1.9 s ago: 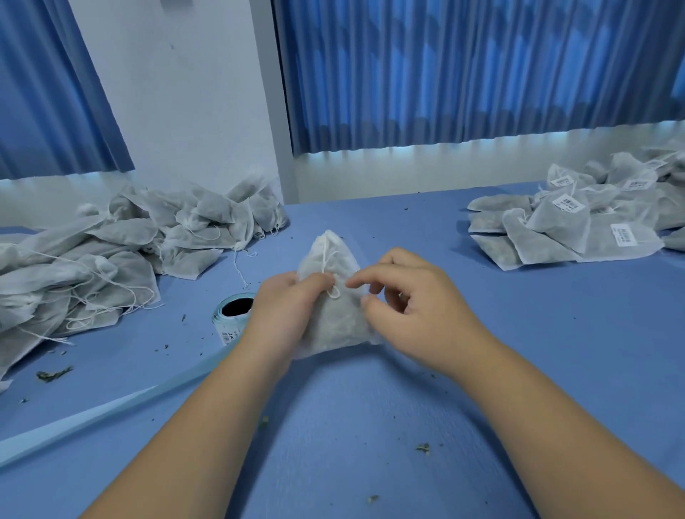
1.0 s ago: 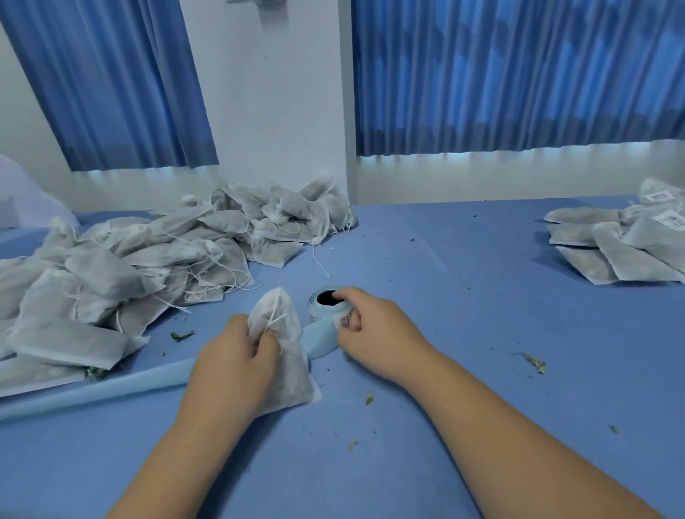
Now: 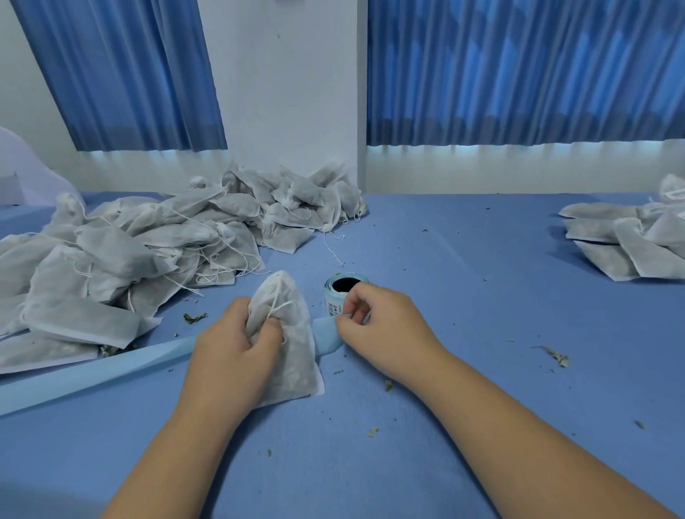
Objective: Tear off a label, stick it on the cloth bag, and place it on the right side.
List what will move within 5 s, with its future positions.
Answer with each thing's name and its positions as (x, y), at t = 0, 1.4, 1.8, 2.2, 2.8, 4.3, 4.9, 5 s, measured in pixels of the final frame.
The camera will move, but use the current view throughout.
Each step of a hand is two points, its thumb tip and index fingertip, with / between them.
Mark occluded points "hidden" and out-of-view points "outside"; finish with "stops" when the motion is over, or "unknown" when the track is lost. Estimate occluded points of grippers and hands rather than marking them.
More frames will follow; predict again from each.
white cloth drawstring bag: (286, 345) (279, 347) (276, 347) (325, 346) (444, 394) (399, 368) (423, 389) (420, 389)
white barcode label: (340, 315) (366, 336) (384, 327) (390, 305) (377, 298) (364, 341) (382, 343) (380, 343)
left hand: (268, 315)/(257, 337) (252, 320)/(244, 339) (252, 320)/(242, 341) (297, 325)/(306, 326) (392, 367)/(394, 332) (359, 310)/(364, 324) (393, 330)/(385, 345) (386, 334)/(383, 343)
right hand: (341, 320)/(347, 320) (384, 328)/(353, 323) (396, 315)/(373, 313) (404, 313)/(372, 306) (392, 302)/(380, 290) (364, 345)/(364, 333) (379, 316)/(390, 343) (379, 318)/(387, 345)

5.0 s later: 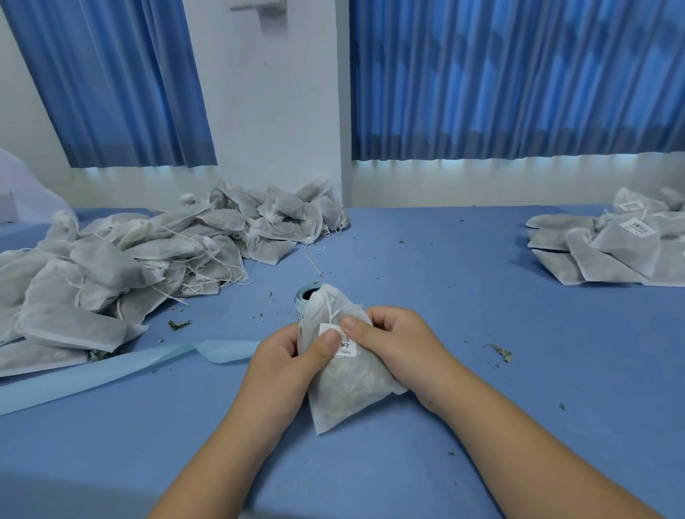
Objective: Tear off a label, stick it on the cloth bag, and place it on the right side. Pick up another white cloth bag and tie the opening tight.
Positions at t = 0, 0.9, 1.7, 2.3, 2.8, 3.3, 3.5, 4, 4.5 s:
white cloth drawstring bag: (345, 366) (667, 228) (639, 254) stops
white cloth drawstring bag: hidden hidden hidden (187, 251) (316, 231) (420, 257) (410, 258) (429, 273) (444, 284)
white barcode label: (338, 340) (650, 210) hidden hidden hidden (661, 251) stops
left hand: (342, 332)/(343, 341) (553, 259)/(536, 242) (323, 248)/(334, 238) (189, 278)/(188, 264) (300, 226)/(309, 206) (424, 257)/(432, 256) (410, 257)/(409, 249) (445, 263)/(445, 248) (434, 272)/(437, 282)
right hand: (339, 319)/(349, 344) (657, 266)/(653, 261) (370, 272)/(368, 272) (365, 287)/(356, 285) (377, 263)/(373, 255) (424, 238)/(414, 239) (424, 251)/(414, 246) (443, 265)/(434, 266) (463, 282)/(460, 285)

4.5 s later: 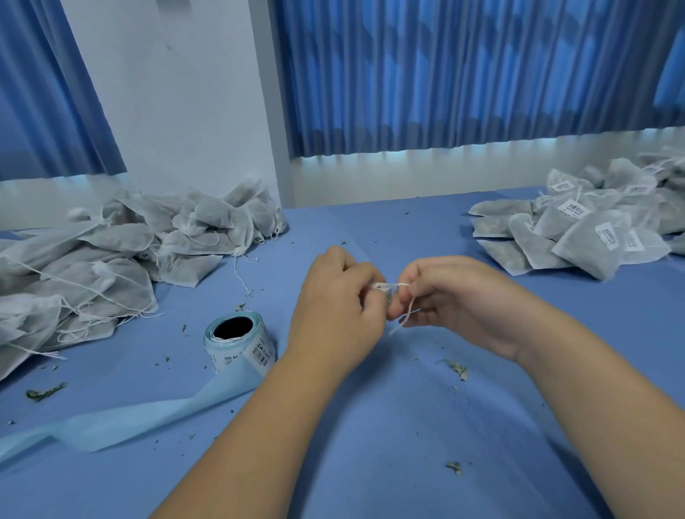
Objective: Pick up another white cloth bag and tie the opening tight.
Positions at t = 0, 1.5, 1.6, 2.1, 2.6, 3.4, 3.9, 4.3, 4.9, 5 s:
white cloth drawstring bag: (383, 300) (361, 352) (359, 363) (355, 356) (358, 347) (362, 352) stops
left hand: (372, 284)/(377, 295) (371, 255)/(397, 270) (387, 268)/(397, 290) (381, 291)/(385, 314) (371, 277)/(386, 300) (382, 300)/(389, 322) (392, 305)/(393, 316) (391, 304)/(399, 312) (391, 297)/(394, 312) (387, 295)/(392, 310)
right hand: (405, 296)/(400, 303) (389, 292)/(389, 307) (396, 286)/(401, 298) (386, 299)/(380, 315) (388, 289)/(387, 307) (387, 302)/(396, 306) (395, 310)/(400, 313) (400, 314)/(401, 316) (398, 305)/(399, 298) (397, 301)/(400, 294)

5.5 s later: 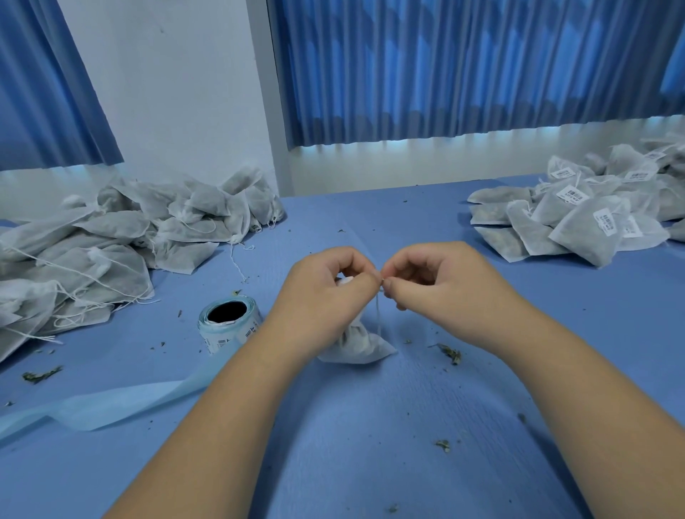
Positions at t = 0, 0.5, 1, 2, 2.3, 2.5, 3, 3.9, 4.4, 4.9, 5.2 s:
white cloth drawstring bag: (354, 339) (357, 339) (352, 336) (353, 335) (352, 336) (352, 336) (356, 335) (356, 317) (393, 336) (375, 348) (380, 350)
left hand: (381, 273)/(381, 285) (375, 272)/(385, 281) (386, 281)/(388, 294) (391, 272)/(390, 285) (390, 271)/(388, 282) (388, 267)/(381, 283) (378, 256)/(371, 280) (361, 248)/(360, 267) (401, 286)/(419, 301) (390, 310)/(367, 322) (397, 307)/(380, 322)
right hand: (380, 284)/(377, 290) (380, 280)/(384, 292) (384, 283)/(385, 292) (384, 277)/(391, 290) (394, 271)/(402, 283) (406, 253)/(412, 260) (415, 259)/(434, 264) (385, 274)/(424, 275) (448, 226)/(476, 229) (449, 224)/(480, 228) (459, 228)/(483, 230)

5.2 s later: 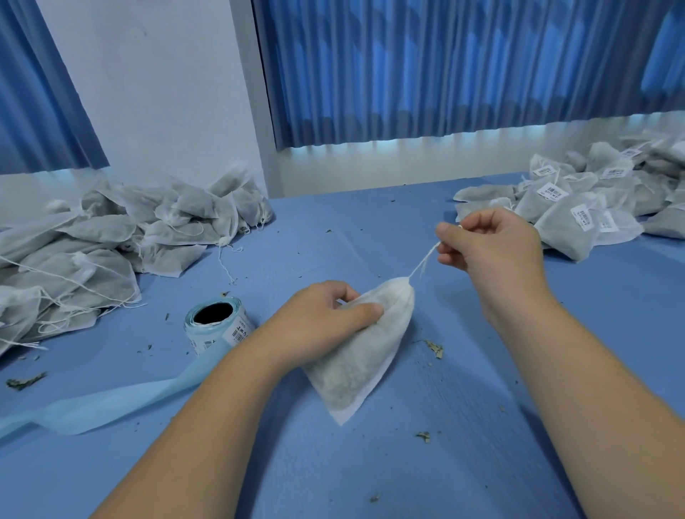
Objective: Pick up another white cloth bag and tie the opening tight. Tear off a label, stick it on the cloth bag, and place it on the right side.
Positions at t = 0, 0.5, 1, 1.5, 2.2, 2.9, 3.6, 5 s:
white cloth drawstring bag: (364, 347) (379, 340) (362, 310) (357, 308) (276, 329) (165, 410) (152, 421) (151, 422)
white barcode label: (238, 333) (238, 333) (238, 333) (238, 333) (222, 337) (206, 341) (186, 359) (198, 360)
label roll with blue backing strip: (217, 327) (217, 327) (217, 327) (217, 327) (207, 330) (197, 331) (192, 334) (201, 336)
left hand: (380, 304)/(365, 319) (400, 313)/(372, 326) (349, 262)/(329, 294) (359, 261)/(360, 284) (266, 279)/(260, 304) (128, 353)/(108, 392) (120, 363)/(95, 407) (109, 364)/(90, 406)
right hand: (439, 225)/(461, 227) (451, 217)/(474, 221) (361, 279)/(361, 262) (371, 281)/(344, 258) (348, 296)/(328, 284) (229, 347)/(195, 328) (209, 358)/(197, 355) (238, 353)/(218, 344)

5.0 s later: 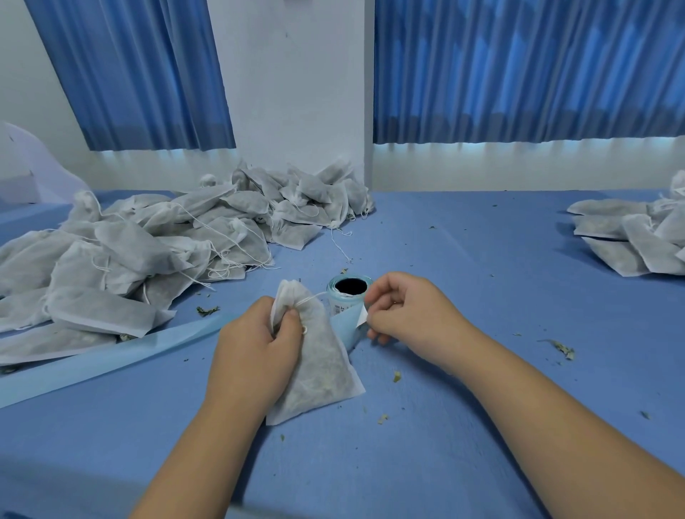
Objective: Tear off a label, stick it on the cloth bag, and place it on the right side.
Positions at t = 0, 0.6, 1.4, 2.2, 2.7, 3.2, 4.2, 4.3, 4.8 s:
white cloth drawstring bag: (315, 358) (310, 358) (450, 329) (468, 360) (481, 369) (465, 366) (462, 336) (467, 337) (483, 350)
white barcode label: (363, 316) (393, 332) (502, 244) (488, 278) (450, 304) (455, 315) (462, 303) (466, 304) (467, 314)
left hand: (289, 307)/(274, 336) (282, 309)/(265, 338) (448, 275)/(436, 302) (457, 306)/(478, 305) (454, 305)/(480, 312) (448, 303)/(470, 310) (454, 285)/(459, 297) (455, 285)/(460, 300) (472, 290)/(461, 312)
right hand: (379, 319)/(366, 308) (408, 324)/(386, 325) (513, 279)/(496, 236) (494, 283)/(480, 275) (478, 299)/(461, 298) (478, 310)/(461, 315) (460, 309)/(458, 292) (466, 307)/(457, 299) (467, 301)/(474, 317)

